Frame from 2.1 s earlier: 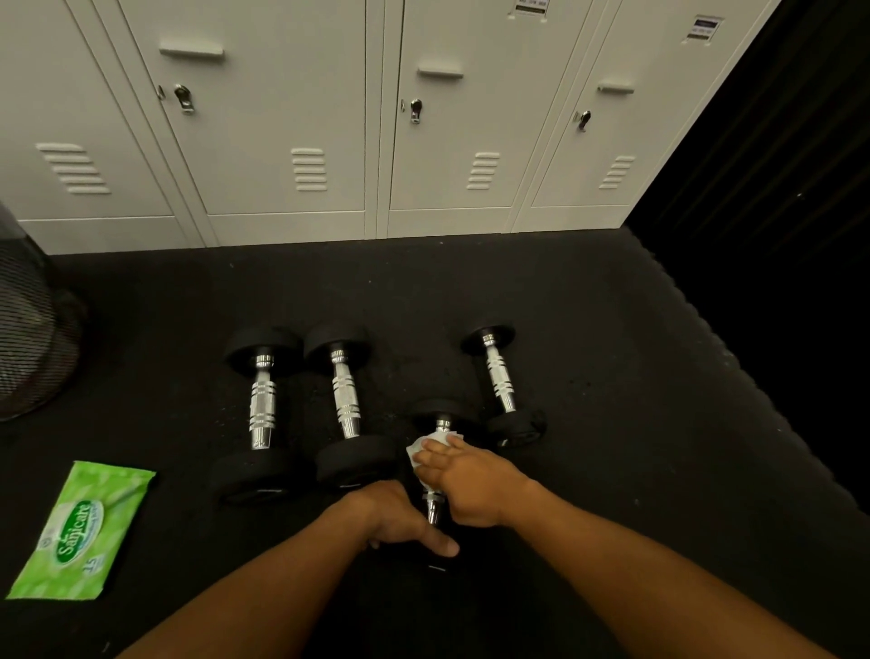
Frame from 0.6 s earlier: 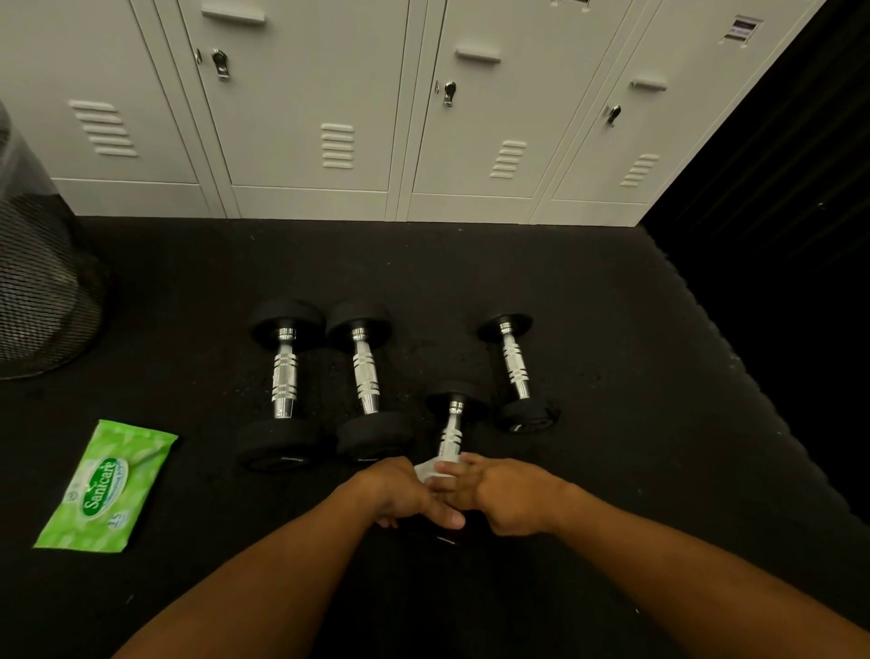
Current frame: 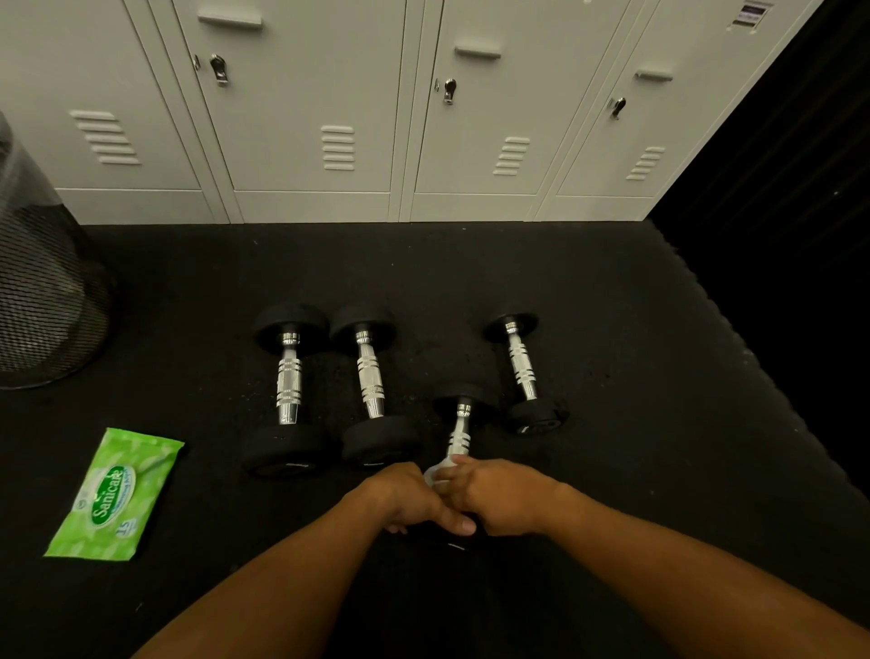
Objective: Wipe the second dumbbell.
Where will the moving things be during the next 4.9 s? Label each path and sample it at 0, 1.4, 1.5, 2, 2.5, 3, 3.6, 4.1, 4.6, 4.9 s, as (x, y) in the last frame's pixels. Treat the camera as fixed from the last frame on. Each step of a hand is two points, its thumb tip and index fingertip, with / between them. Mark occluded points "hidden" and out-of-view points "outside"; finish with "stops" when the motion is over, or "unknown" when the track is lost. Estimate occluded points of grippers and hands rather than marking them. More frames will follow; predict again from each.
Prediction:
white wet wipe: (438, 473) (451, 441) (457, 454) (459, 490) (467, 490) (473, 492) (444, 473) (459, 431) (456, 435) (453, 458)
left hand: (470, 532)/(427, 496) (471, 532)/(432, 498) (471, 534)/(435, 500) (472, 535)/(433, 499) (471, 530)/(440, 501) (463, 525)/(432, 503) (470, 534)/(434, 499) (492, 540)/(431, 485) stops
right hand: (467, 512)/(434, 502) (472, 411)/(443, 428) (475, 416)/(442, 445) (461, 427)/(430, 473) (454, 427)/(440, 468) (485, 493)/(465, 483) (491, 508)/(437, 501) (462, 477)/(441, 467) (464, 473)/(442, 456) (491, 500)/(447, 456)

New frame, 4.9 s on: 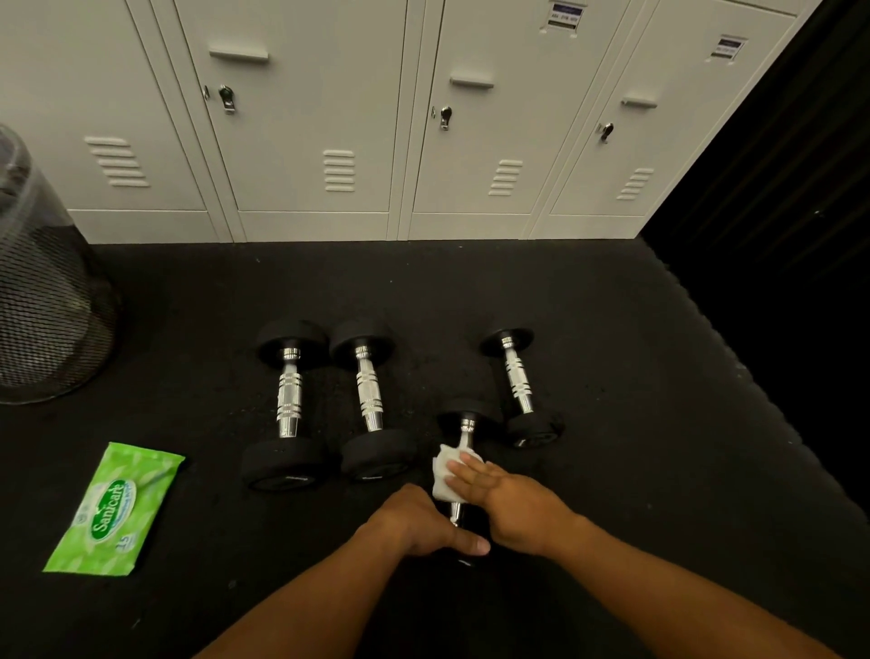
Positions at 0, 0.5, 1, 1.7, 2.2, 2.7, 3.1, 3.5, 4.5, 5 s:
white wet wipe: (451, 472) (469, 443) (447, 483) (464, 489) (447, 486) (451, 463) (460, 453) (453, 436) (464, 481) (458, 429)
small black dumbbell with chrome handle: (461, 478) (457, 474) (456, 474) (452, 472) (458, 472) (459, 474) (458, 474) (453, 474) (451, 470) (456, 432)
left hand: (494, 557)/(440, 509) (480, 552)/(437, 509) (479, 549)/(442, 511) (460, 542)/(428, 508) (477, 549)/(433, 516) (483, 549)/(438, 504) (478, 555)/(438, 521) (485, 543)/(418, 476) (426, 498)/(427, 496) (401, 436)/(417, 425)
right hand: (489, 513)/(445, 469) (460, 469)/(451, 447) (460, 452)/(439, 471) (473, 488)/(449, 493) (446, 475)/(441, 478) (452, 445)/(447, 452) (446, 474)/(458, 445) (450, 466)/(438, 432) (436, 475)/(445, 476) (441, 433)/(448, 431)

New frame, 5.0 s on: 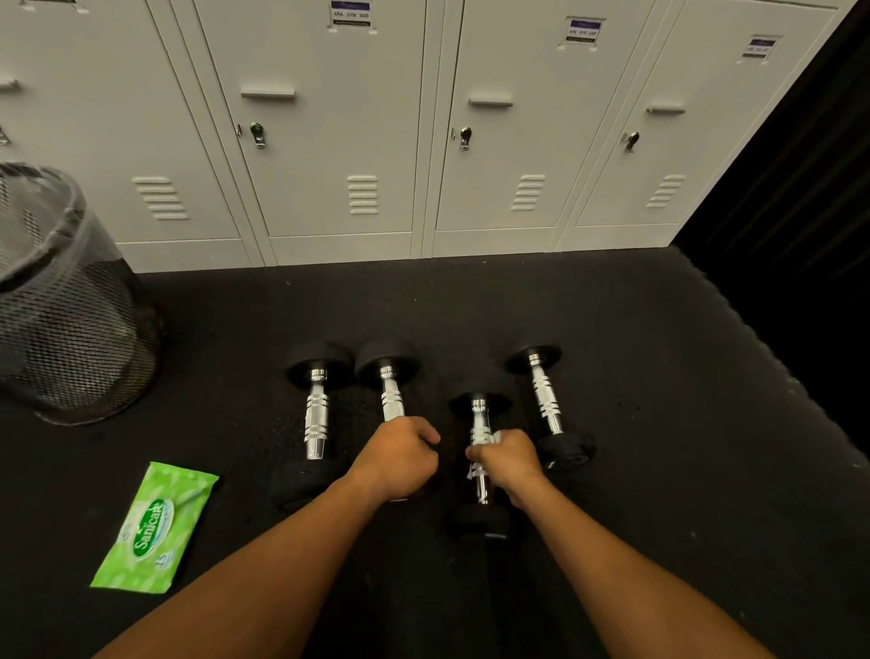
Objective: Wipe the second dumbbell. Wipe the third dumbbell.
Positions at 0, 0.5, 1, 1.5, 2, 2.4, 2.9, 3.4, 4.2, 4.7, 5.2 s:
white wet wipe: (484, 451) (475, 397) (491, 404) (496, 394) (493, 378) (470, 379) (412, 407) (370, 444) (393, 466) (394, 472) (397, 455)
small black dumbbell with chrome handle: (481, 455) (471, 402) stops
large black dumbbell with chrome handle: (393, 410) (393, 410) (392, 411) (390, 411) (389, 408) (383, 412) (367, 458) (359, 467) (359, 467) (374, 460) (363, 462)
large black dumbbell with chrome handle: (317, 416) (317, 416) (317, 416) (317, 416) (317, 416) (317, 416) (317, 416) (317, 416) (287, 420) (306, 418) (306, 418)
left hand: (425, 459)/(441, 448) (381, 423)/(399, 416) (429, 463)/(422, 443) (414, 481)/(416, 435) (418, 476)/(420, 440) (412, 493)/(414, 452) (392, 548)/(403, 502) (370, 502)/(382, 462) (336, 487)/(340, 459) (422, 543)/(426, 521) (404, 529)/(413, 525)
right hand: (466, 454)/(473, 453) (458, 401)/(471, 402) (484, 389)/(483, 397) (488, 391)/(496, 399) (499, 388)/(485, 377) (474, 386)/(463, 381) (415, 406)/(403, 387) (379, 462)/(366, 445) (412, 480)/(377, 463) (437, 494)/(403, 496) (429, 496)/(410, 501)

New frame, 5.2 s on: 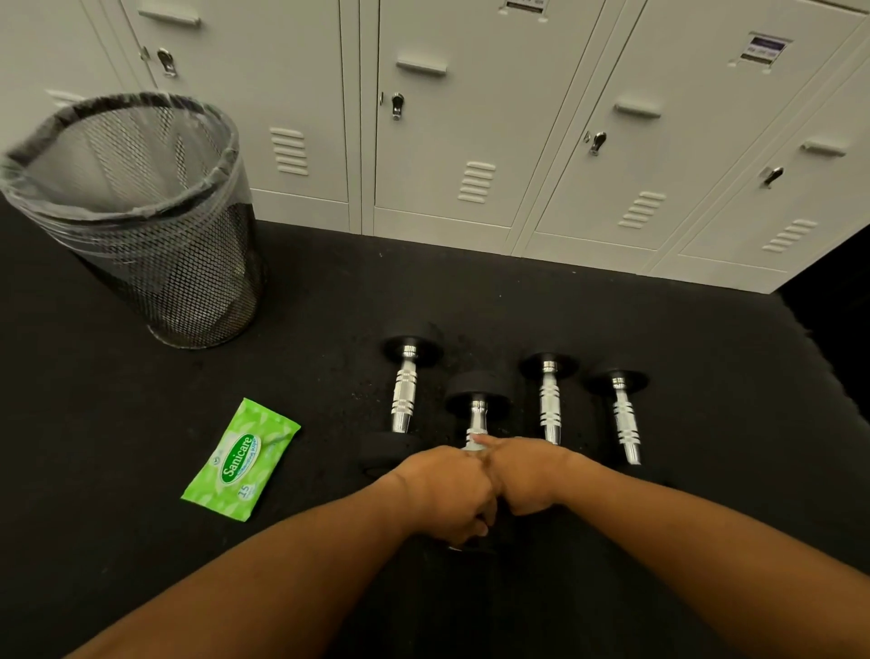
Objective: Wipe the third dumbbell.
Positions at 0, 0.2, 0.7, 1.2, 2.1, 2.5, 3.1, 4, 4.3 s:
white wet wipe: (474, 447) hidden hidden hidden (459, 438) (466, 419) (460, 423) (493, 446) (459, 432)
large black dumbbell with chrome handle: (476, 450) (478, 451) (473, 462) (467, 474) (472, 466) (476, 465) (468, 461) (463, 453) (446, 448)
left hand: (486, 523)/(491, 520) (490, 521)/(496, 520) (479, 527)/(492, 517) (465, 524)/(482, 517) (464, 520)/(481, 510) (468, 523)/(483, 512) (462, 522)/(477, 513) (450, 540)/(464, 502) (421, 531)/(438, 496)
right hand: (502, 495)/(479, 494) (515, 496)/(497, 497) (510, 502)/(476, 501) (482, 489)/(450, 467) (476, 468)/(453, 456) (471, 452)/(447, 437) (478, 441)/(457, 417) (508, 426)/(501, 422) (470, 420)/(459, 419)

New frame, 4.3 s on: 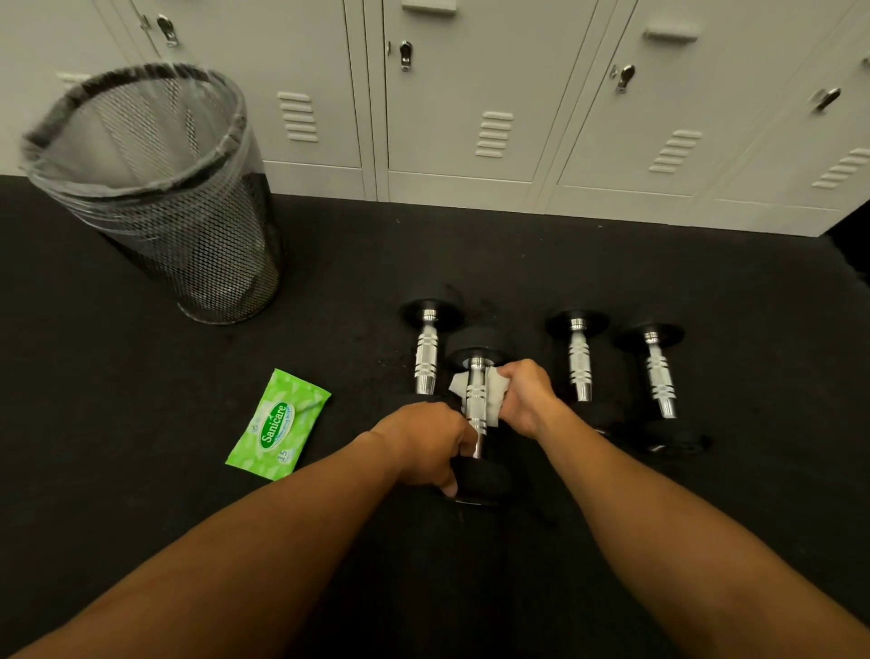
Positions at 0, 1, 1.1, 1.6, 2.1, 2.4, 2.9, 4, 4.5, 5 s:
white wet wipe: (487, 393) (485, 404) (484, 404) (489, 395) (491, 422) (498, 430) (500, 438) (516, 381) (494, 406) (492, 397)
large black dumbbell with chrome handle: (476, 405) (476, 406) (475, 405) (481, 406) (480, 407) (482, 408) (486, 409) (491, 411) (506, 414) (501, 411)
left hand: (454, 487)/(469, 454) (449, 487)/(469, 453) (449, 486)/(470, 452) (461, 487)/(481, 453) (459, 489)/(481, 453) (461, 489)/(481, 456) (466, 490)/(483, 460) (463, 480)/(485, 459) (494, 506)/(515, 472) (485, 484)/(503, 462)
right hand: (497, 380)/(486, 380) (484, 373)/(474, 387) (477, 374)/(471, 384) (501, 385)/(484, 387) (506, 411)/(487, 410) (516, 433)/(489, 426) (510, 435)/(485, 436) (538, 403)/(508, 377) (520, 441)/(491, 441) (518, 436)/(479, 426)

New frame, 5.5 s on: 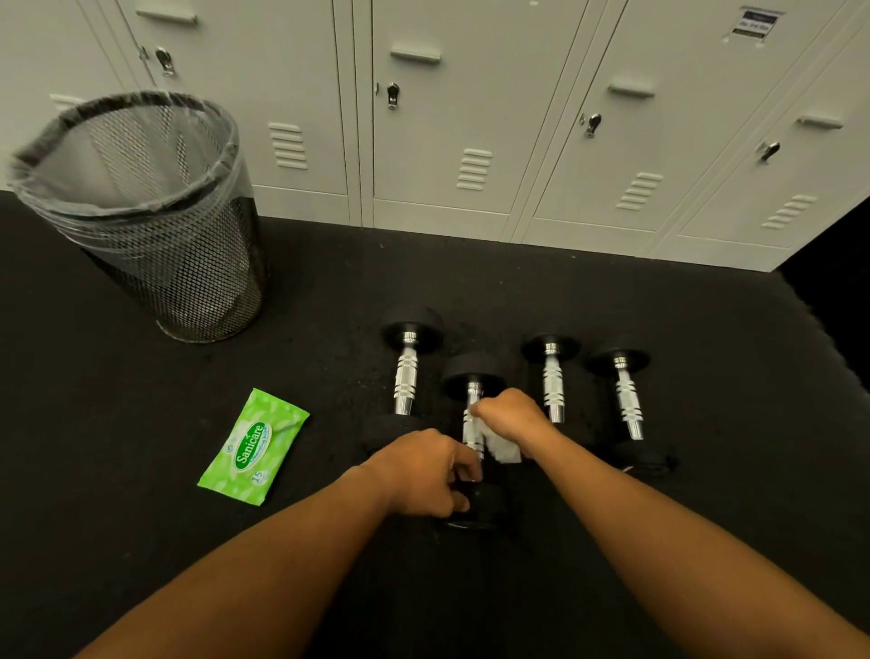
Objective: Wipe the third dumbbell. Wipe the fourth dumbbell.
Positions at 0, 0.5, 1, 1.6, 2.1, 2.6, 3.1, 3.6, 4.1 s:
white wet wipe: (499, 442) (490, 454) (501, 387) (507, 385) (518, 361) (454, 343) (372, 391) (364, 411) (367, 387)
large black dumbbell with chrome handle: (473, 431) (477, 430) (494, 370) stops
large black dumbbell with chrome handle: (405, 376) (405, 376) (405, 376) (405, 376) (407, 375) (385, 395) (375, 409) stops
left hand: (464, 504)/(482, 478) (479, 514)/(494, 476) (482, 435)/(500, 401) (468, 404)/(465, 377) (413, 459)/(422, 412) (365, 477)/(377, 445) (350, 489)/(371, 445) (343, 488)/(362, 445) (341, 490)/(359, 448)
right hand: (474, 407)/(483, 420) (464, 422)/(475, 422) (481, 363)/(489, 366) (483, 363)/(495, 367) (504, 347)/(510, 354) (452, 335)/(459, 339) (379, 418)/(362, 404) (380, 409)/(351, 386) (398, 379)/(358, 352)

